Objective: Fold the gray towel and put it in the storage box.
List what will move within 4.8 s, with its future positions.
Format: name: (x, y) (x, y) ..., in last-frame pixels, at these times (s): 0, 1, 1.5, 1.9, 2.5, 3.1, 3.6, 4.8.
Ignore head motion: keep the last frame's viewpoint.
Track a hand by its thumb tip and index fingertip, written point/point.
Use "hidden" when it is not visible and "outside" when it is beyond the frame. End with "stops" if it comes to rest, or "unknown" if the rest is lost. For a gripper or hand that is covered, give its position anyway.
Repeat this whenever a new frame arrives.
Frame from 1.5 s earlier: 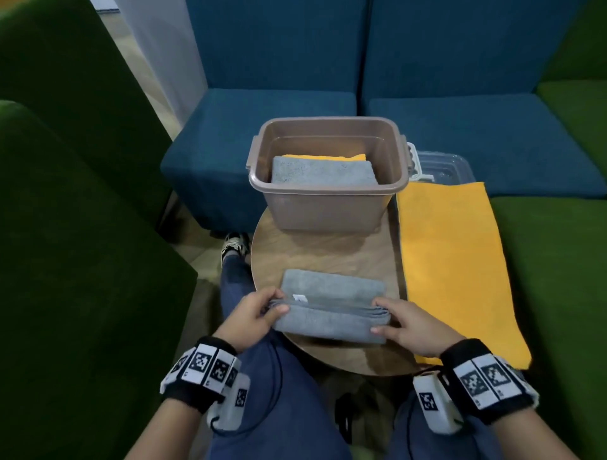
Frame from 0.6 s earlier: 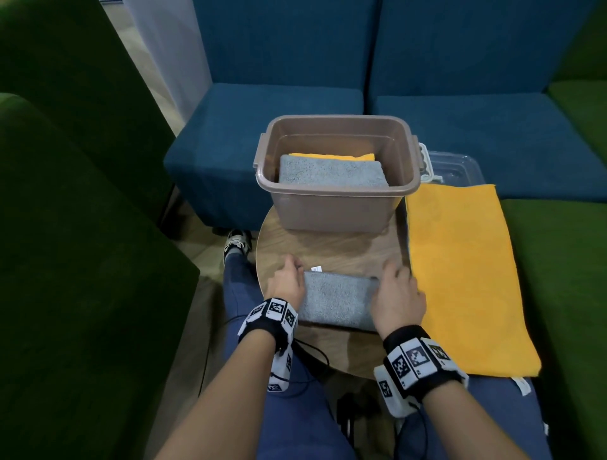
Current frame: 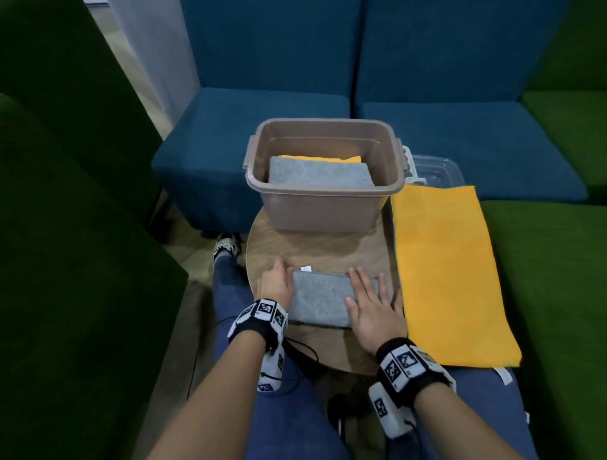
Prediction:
gray towel: (329, 299) (330, 293) (328, 293) (329, 290) (332, 216) (336, 144) (321, 169) (324, 171)
left hand: (288, 266)/(288, 267) (312, 279)/(305, 252) (323, 288)/(301, 251) (318, 311)/(334, 273) (286, 193)/(283, 193) (294, 95)/(277, 88) (275, 167)/(280, 157) (312, 175)/(290, 155)
right hand: (349, 293)/(352, 268) (345, 285)/(353, 259) (342, 314)/(349, 271) (341, 313)/(348, 265) (407, 202)/(398, 204) (371, 137)/(381, 130) (355, 162)/(357, 162) (328, 174)/(340, 166)

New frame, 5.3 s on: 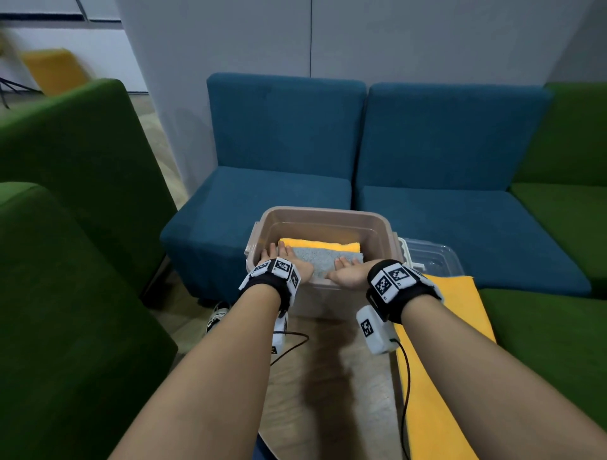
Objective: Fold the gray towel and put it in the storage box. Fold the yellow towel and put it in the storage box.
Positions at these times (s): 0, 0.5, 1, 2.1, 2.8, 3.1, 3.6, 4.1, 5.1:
yellow towel: (451, 327) (451, 327) (451, 327) (462, 363) (372, 389) (357, 380) (352, 378) (355, 384) (359, 383)
left hand: (298, 263)/(286, 245) (306, 259)/(294, 252) (326, 279)/(317, 280) (406, 385)/(414, 382) (287, 323)/(289, 327) (301, 375)/(307, 377) (275, 414)/(289, 410) (249, 409)/(258, 407) (231, 378)/(244, 368)
right hand: (329, 272)/(343, 268) (337, 265)/(342, 264) (415, 281)/(414, 275) (434, 371)/(420, 339) (421, 379)/(433, 368) (442, 399)/(439, 385) (455, 411)/(446, 406) (468, 411)/(460, 410) (480, 377)/(468, 367)

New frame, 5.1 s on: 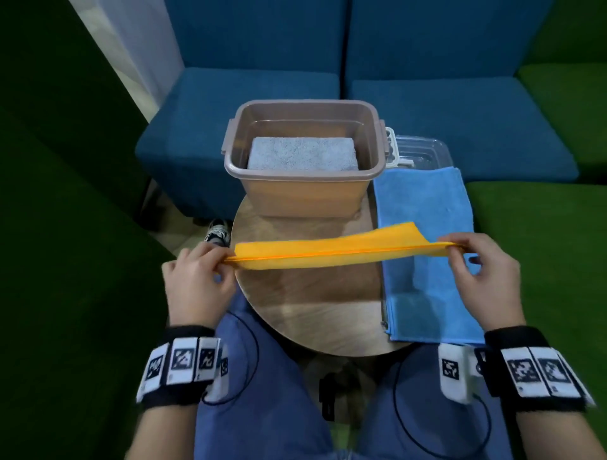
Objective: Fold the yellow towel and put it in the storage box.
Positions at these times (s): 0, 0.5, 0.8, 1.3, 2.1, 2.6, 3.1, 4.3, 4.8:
yellow towel: (334, 249) (328, 263) (327, 254) (337, 239) (333, 256) (336, 280) (363, 278) stops
left hand: (222, 267)/(234, 260) (209, 241)/(225, 235) (229, 228)/(221, 226) (208, 222)/(206, 218) (229, 288)/(235, 287) (322, 271)/(326, 252) (314, 316)/(300, 239) (282, 309)/(283, 301) (272, 316)/(278, 316)
right hand: (453, 250)/(443, 243) (449, 229)/(444, 227) (431, 216)/(433, 206) (470, 215)/(480, 212) (438, 281)/(427, 282) (401, 265)/(414, 265) (443, 266)/(447, 268) (443, 295)/(464, 292) (462, 296)/(475, 303)

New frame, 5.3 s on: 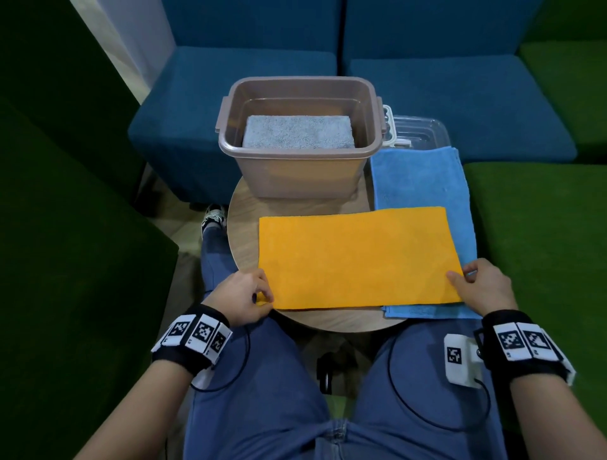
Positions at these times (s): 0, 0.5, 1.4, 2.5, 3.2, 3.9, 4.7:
yellow towel: (358, 259) (358, 256) (301, 253) (307, 254) (304, 257) (302, 253) (301, 250)
left hand: (273, 305)/(273, 304) (364, 289)/(344, 230) (264, 277)/(253, 222) (261, 240)/(261, 234) (262, 243)/(259, 227) (260, 243)/(252, 221) (261, 241)/(248, 220)
right hand: (449, 272)/(463, 275) (444, 253)/(438, 258) (283, 266)/(278, 239) (259, 286)/(264, 250) (314, 219)/(317, 215) (317, 220)/(320, 210) (308, 246)/(311, 219)

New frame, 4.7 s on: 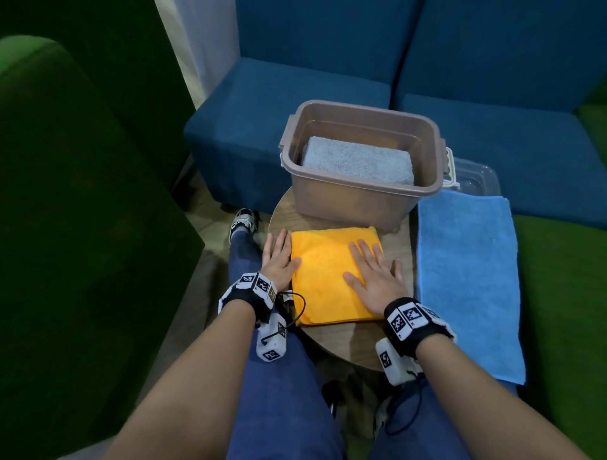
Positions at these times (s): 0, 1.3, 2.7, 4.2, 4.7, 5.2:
yellow towel: (337, 274) (341, 280) (349, 281) (349, 267) (354, 273) (421, 210)
left hand: (298, 258)/(287, 234) (325, 318)/(311, 237) (324, 298)/(317, 241) (333, 256)/(320, 226) (335, 257)/(321, 226) (357, 190)/(347, 166)
right hand: (345, 273)/(351, 245) (360, 282)/(385, 271) (321, 312)/(333, 269) (358, 275)/(380, 250) (371, 288)/(380, 260) (427, 212)/(426, 193)

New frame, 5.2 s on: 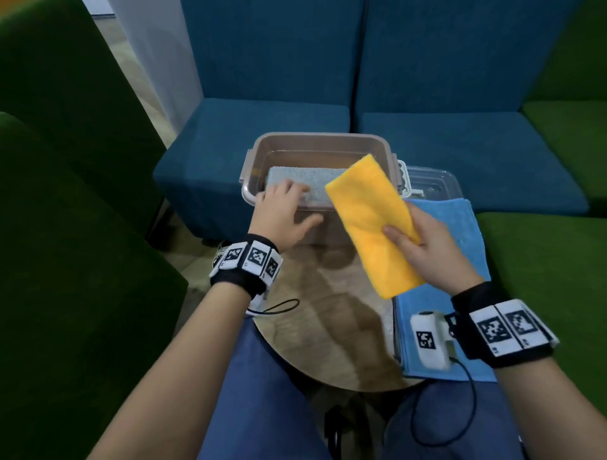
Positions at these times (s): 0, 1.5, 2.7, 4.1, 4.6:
yellow towel: (377, 226) (307, 195) (315, 210) (310, 222) (321, 223)
brown plastic storage box: (321, 190) (320, 229) (325, 237) (345, 248) (350, 249)
left hand: (318, 214)/(306, 192) (267, 196)/(270, 187) (271, 206)/(239, 217) (287, 235)/(253, 224) (286, 230)/(255, 226)
right hand: (383, 228)/(381, 208) (352, 208)/(349, 195) (349, 252)/(352, 239) (302, 236)/(273, 216) (367, 235)/(322, 205)

